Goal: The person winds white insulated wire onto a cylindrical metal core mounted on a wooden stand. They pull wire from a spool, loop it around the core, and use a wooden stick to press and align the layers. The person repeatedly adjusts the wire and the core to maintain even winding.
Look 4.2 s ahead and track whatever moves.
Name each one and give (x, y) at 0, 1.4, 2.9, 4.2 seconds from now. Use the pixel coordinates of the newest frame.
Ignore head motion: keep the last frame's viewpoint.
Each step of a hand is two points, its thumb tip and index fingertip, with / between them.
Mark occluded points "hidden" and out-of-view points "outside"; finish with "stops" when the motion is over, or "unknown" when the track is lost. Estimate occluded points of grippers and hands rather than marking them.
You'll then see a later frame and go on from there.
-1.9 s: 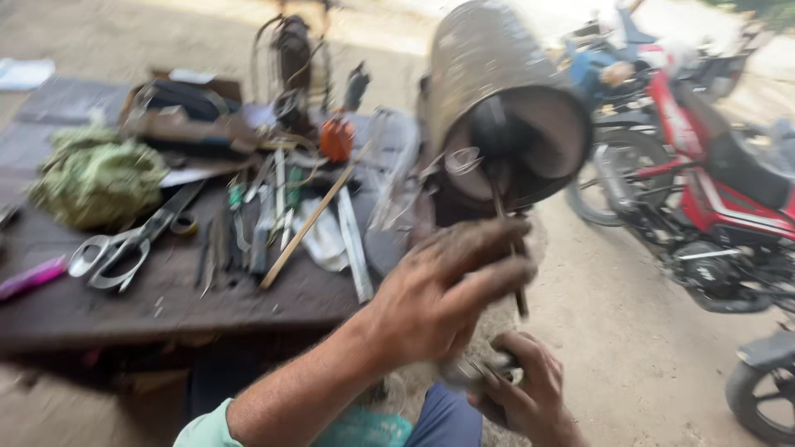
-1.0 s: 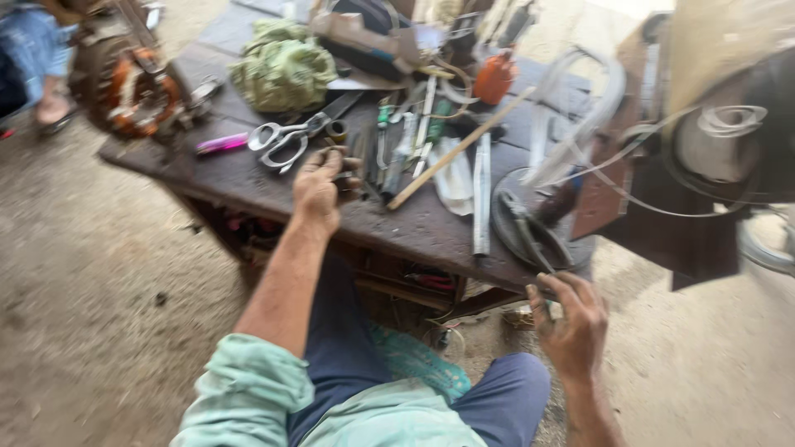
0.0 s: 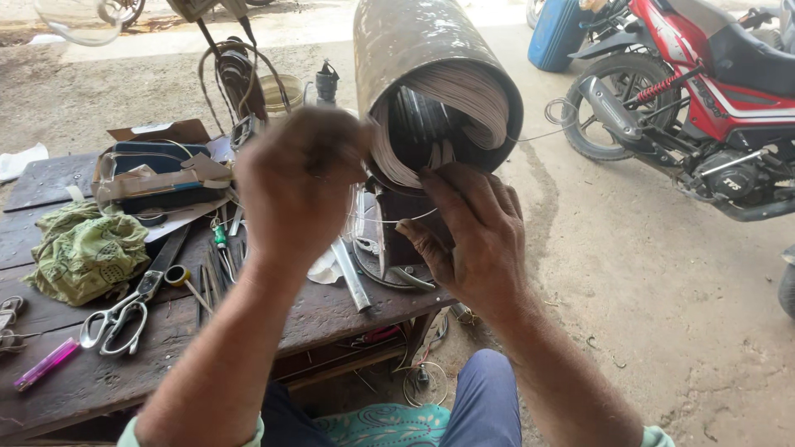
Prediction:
cylindrical metal motor core with white windings: (432, 84) (427, 81) (415, 61) (418, 64)
brown swivelling stand: (416, 223) (430, 223) (390, 218) (393, 211)
loose coil of white wire: (363, 211) (363, 211) (454, 245) (455, 245)
left hand: (373, 125)/(360, 129) (329, 192)/(304, 122) (374, 149)/(372, 41) (377, 128)/(359, 40)
right hand: (398, 227)/(425, 170) (485, 223)/(519, 189) (441, 117)/(472, 64) (444, 126)/(480, 77)

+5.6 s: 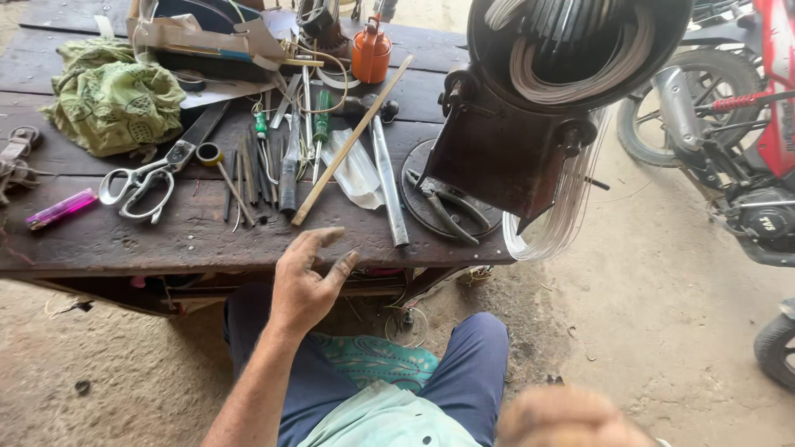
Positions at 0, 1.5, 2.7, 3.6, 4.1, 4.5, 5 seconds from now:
cylindrical metal motor core with white windings: (578, 37) (578, 37) (578, 37) outside (581, 21) (611, 13) (619, 17)
brown swivelling stand: (503, 155) (503, 155) (503, 155) (515, 110) (512, 183) (519, 161) (525, 153)
loose coil of white wire: (559, 199) (559, 199) (559, 199) (469, 131) (505, 91) (575, 62) (575, 62)
left hand: (355, 258)/(341, 231) (363, 197)/(363, 176) (477, 152)/outside outside (349, 51)/(335, 2) (502, 82)/outside (470, 48)/(468, 38)
right hand: outside/(636, 417) (594, 52)/(679, 22) (653, 66)/(691, 28) (650, 183)/(621, 205) (445, 260)/(476, 225) (466, 194)/(513, 162) (484, 180)/(536, 150)

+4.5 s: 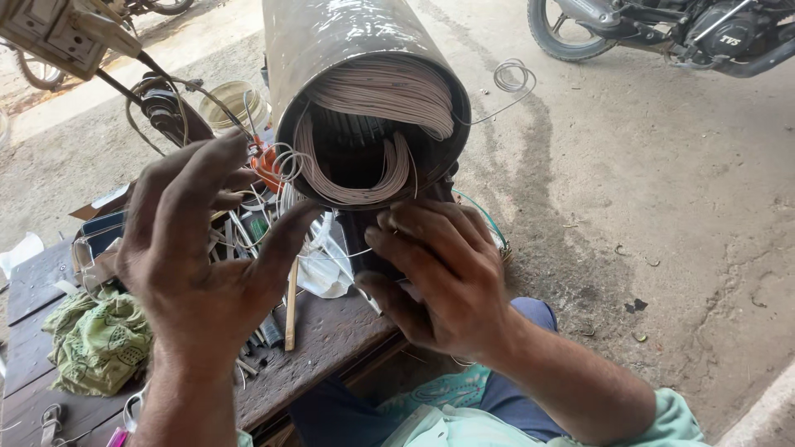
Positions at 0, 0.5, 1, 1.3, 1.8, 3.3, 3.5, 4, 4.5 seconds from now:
cylindrical metal motor core with white windings: (363, 87) (367, 89) (366, 90) (362, 92) (361, 96) (345, 112) (343, 114) (369, 106) (378, 97)
brown swivelling stand: (385, 230) (377, 230) (376, 232) (377, 234) (374, 237) (374, 237) (378, 243) (403, 209) (421, 212)
loose coil of white wire: (286, 205) (286, 205) (293, 209) (258, 165) (285, 174) stops
flat cream wedge tool: (323, 267) (323, 267) (323, 267) (323, 267) (323, 267) (323, 267) (323, 267) (323, 267) (307, 260)
long wooden stick: (292, 292) (292, 292) (292, 292) (292, 292) (292, 292) (292, 292) (292, 292) (292, 292) (282, 221)
left hand: (308, 204)/(244, 146) (266, 197)/(255, 197) (257, 233)/(215, 172) (250, 212)/(257, 201) (314, 237)/(280, 196) (300, 241)/(275, 167) (229, 222)/(233, 187) (252, 280)/(244, 266) (326, 277)/(323, 268)
right hand: (355, 290)/(373, 243) (365, 266)/(383, 222) (357, 273)/(371, 209) (356, 271)/(367, 215) (379, 261)/(394, 235) (351, 75)/(315, 65) (337, 99)/(295, 77) (388, 108)/(347, 63) (415, 312)/(416, 298)

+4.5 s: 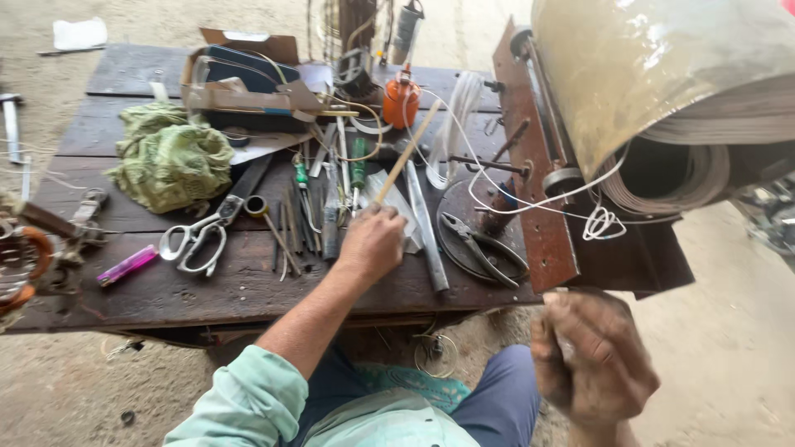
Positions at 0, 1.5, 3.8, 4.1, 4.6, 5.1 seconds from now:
cylindrical metal motor core with white windings: (665, 93) (665, 93) hidden hidden hidden (512, 123)
brown swivelling stand: (590, 230) (590, 230) hidden hidden hidden (554, 297)
flat cream wedge tool: (391, 205) (769, 199) (764, 200) (752, 194) (737, 182) (717, 176)
long wooden stick: (404, 159) (388, 197) stops
left hand: (398, 230)/(399, 221) (602, 305)/(617, 282) unknown
right hand: (542, 319)/(558, 308) (786, 247)/(784, 234) (772, 229)/(780, 217) (763, 224)/(768, 214) (744, 227)/(746, 208) (684, 217)/(705, 204)

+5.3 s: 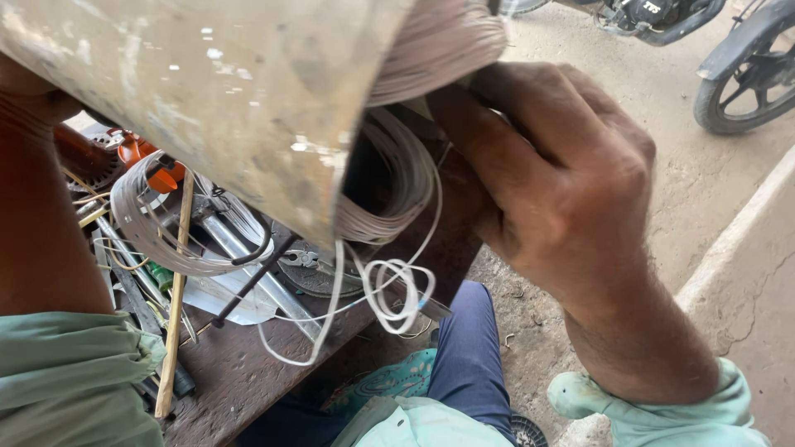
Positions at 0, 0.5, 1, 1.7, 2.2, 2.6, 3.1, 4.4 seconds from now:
cylindrical metal motor core with white windings: (255, 87) (225, 79) (214, 79) (190, 45) (187, 28) (187, 32) (209, 40) (309, 51)
brown swivelling stand: (429, 236) (403, 262) (398, 256) (379, 243) (377, 246) (373, 239) (379, 274) (371, 336)
flat cream wedge tool: (420, 112) hidden hidden hidden hidden hidden hidden (289, 403)
left hand: outside outside outside outside outside outside outside (282, 408)/(277, 394)
right hand: (438, 144)/(450, 102) (379, 134)/(375, 127) (380, 115)/(381, 106) (360, 83)/(352, 83) (354, 94)/(341, 97) (352, 99)/(327, 70) (418, 109)/(404, 84) outside/(379, 379)

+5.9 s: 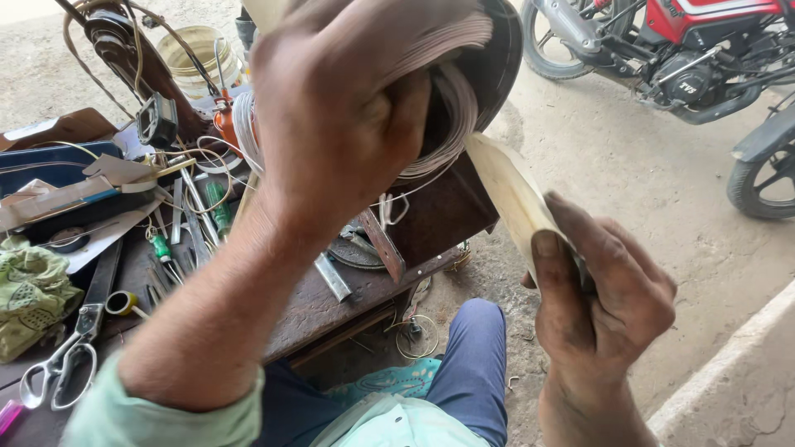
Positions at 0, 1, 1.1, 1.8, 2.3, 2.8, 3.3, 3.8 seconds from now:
cylindrical metal motor core with white windings: (410, 62) (394, 77) (420, 67) (394, 69) (393, 70) (386, 58) stops
flat cream wedge tool: (515, 205) (419, 181) (504, 164) (436, 136) (418, 145) (503, 131) (438, 147) (445, 265)
left hand: (398, 67)/(443, 17) (301, 75)/outside (422, 100)/(407, 5) (353, 207)/(356, 203) (359, 211)/(374, 197) (380, 220)/(383, 196) (437, 265)/(399, 185) (400, 264)/(390, 216)
right hand: (546, 235)/(559, 206) (446, 199)/(449, 186) (522, 193)/(536, 192) (431, 200)/(423, 168) (404, 183)/(401, 168) (437, 193)/(453, 168) (436, 208)/(427, 176) (448, 279)/(449, 252)

